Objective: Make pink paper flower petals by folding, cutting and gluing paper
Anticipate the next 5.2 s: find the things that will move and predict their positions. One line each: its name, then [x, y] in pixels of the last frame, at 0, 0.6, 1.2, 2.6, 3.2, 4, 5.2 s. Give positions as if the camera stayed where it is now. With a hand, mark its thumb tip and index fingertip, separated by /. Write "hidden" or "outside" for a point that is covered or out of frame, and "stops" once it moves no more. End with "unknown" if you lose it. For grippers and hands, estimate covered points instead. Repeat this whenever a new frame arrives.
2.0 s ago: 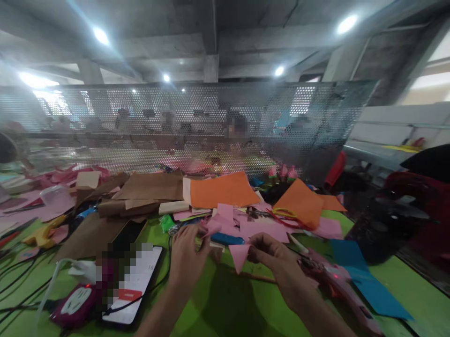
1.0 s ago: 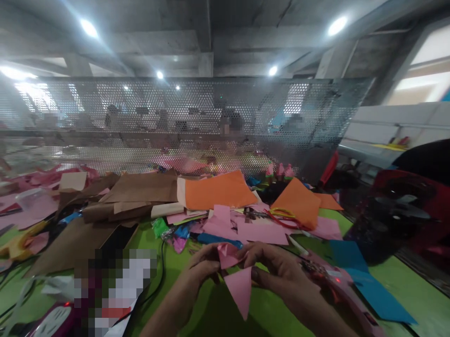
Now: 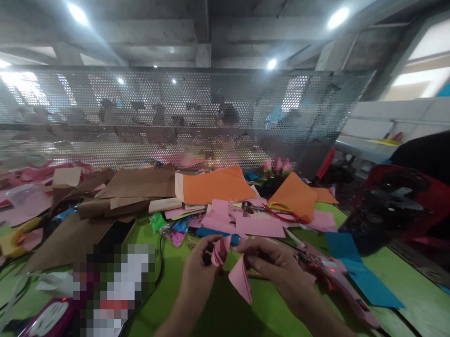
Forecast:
folded pink paper petal piece: [240, 279] [245, 270] [248, 266] [241, 276] [233, 269] [239, 267] [236, 265]
curled pink paper petal stack: [220, 251] [231, 259] [232, 260] hidden hidden hidden hidden
left hand: [225, 253]/[225, 240] [238, 260]/[243, 252] [239, 267]/[243, 249] [246, 278]/[250, 260] [232, 252]/[229, 255] [225, 252]/[228, 255] [222, 254]/[227, 266]
right hand: [246, 258]/[239, 252] [249, 254]/[243, 241] [250, 246]/[252, 247] [239, 257]/[235, 261] [239, 257]/[239, 262] [242, 250]/[243, 258] [240, 255]/[239, 259]

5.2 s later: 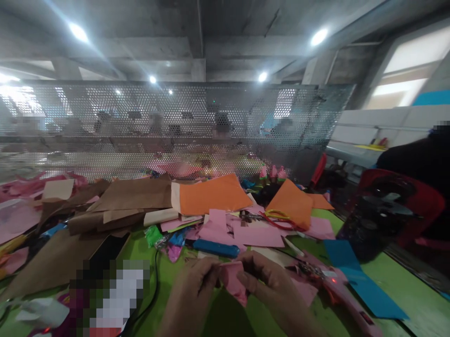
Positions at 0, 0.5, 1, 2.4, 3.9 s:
folded pink paper petal piece: [235, 280] [239, 282] [230, 270] [234, 281] outside
thin wooden stick: hidden hidden [253, 290] hidden [190, 252]
left hand: [220, 268]/[226, 280] [221, 268]/[225, 286] [217, 265]/[222, 277] [222, 269]/[225, 265] outside
right hand: [238, 268]/[237, 272] [238, 267]/[241, 274] [244, 266]/[234, 251] [230, 271]/[233, 277] [200, 251]/[195, 247]

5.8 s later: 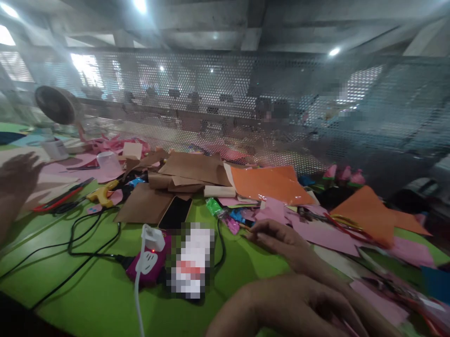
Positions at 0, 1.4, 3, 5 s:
folded pink paper petal piece: [343, 324] [315, 278] hidden outside
pink hot glue gun: [425, 307] [425, 307] outside [370, 278]
left hand: outside [301, 251]/[295, 261] unknown
right hand: [258, 234]/[252, 233] [313, 276]/[312, 276] outside [342, 282]/[337, 278]

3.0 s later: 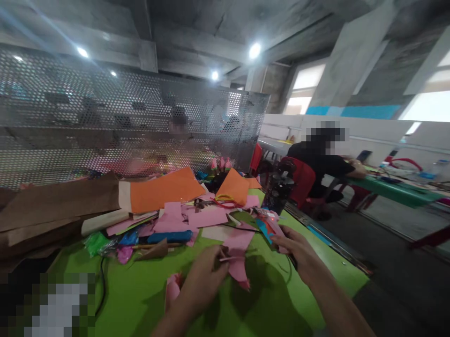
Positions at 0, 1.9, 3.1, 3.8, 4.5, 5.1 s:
folded pink paper petal piece: hidden [203, 286] [168, 257] stops
pink hot glue gun: [271, 225] [212, 232] [210, 235] stops
right hand: [270, 236]/[267, 228] [192, 249]/[197, 245] [203, 242]/[203, 260] stops

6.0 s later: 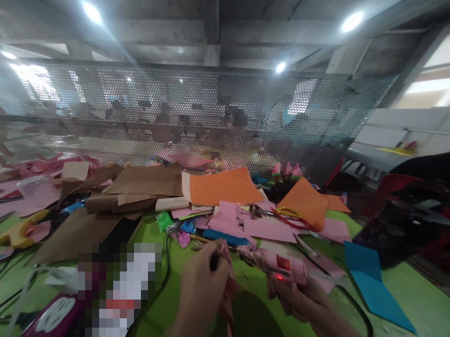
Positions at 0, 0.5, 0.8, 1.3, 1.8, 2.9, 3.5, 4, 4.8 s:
folded pink paper petal piece: [229, 268] [227, 266] [226, 265] [226, 264] [226, 262] [221, 258] [218, 254] [214, 251] [221, 255]
left hand: [223, 253]/[226, 268] [221, 253]/[223, 267] [223, 248]/[224, 268] [220, 254]/[217, 267] [216, 256]/[213, 265] [218, 249]/[212, 262] [212, 245]/[208, 260] [211, 241]/[206, 256] [216, 246]/[212, 261]

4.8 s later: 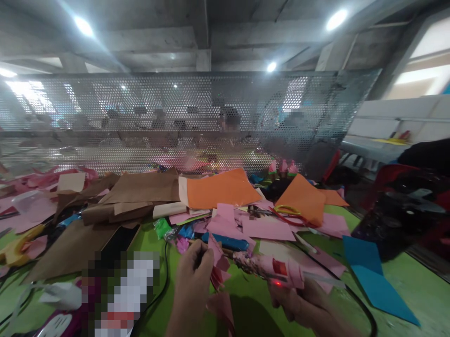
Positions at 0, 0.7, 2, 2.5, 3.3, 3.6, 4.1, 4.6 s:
folded pink paper petal piece: [217, 258] [211, 255] [212, 256] [212, 255] [210, 255] [210, 255] [209, 256] [205, 249]
pink hot glue gun: [278, 271] [278, 272] [277, 272] [277, 272] [277, 272] [289, 264] [373, 281] [333, 287]
left hand: [212, 249]/[209, 265] [205, 244]/[201, 260] [206, 245]/[202, 261] [208, 246]/[203, 262] [204, 244]/[200, 257] [205, 244]/[200, 260] [207, 249]/[205, 261] [201, 244]/[200, 250]
right hand: [268, 280]/[273, 299] [268, 281]/[270, 299] [267, 282]/[266, 297] [270, 285]/[267, 299] [267, 281]/[268, 297] [279, 271]/[276, 286] [365, 284]/[366, 301] [329, 290]/[341, 301]

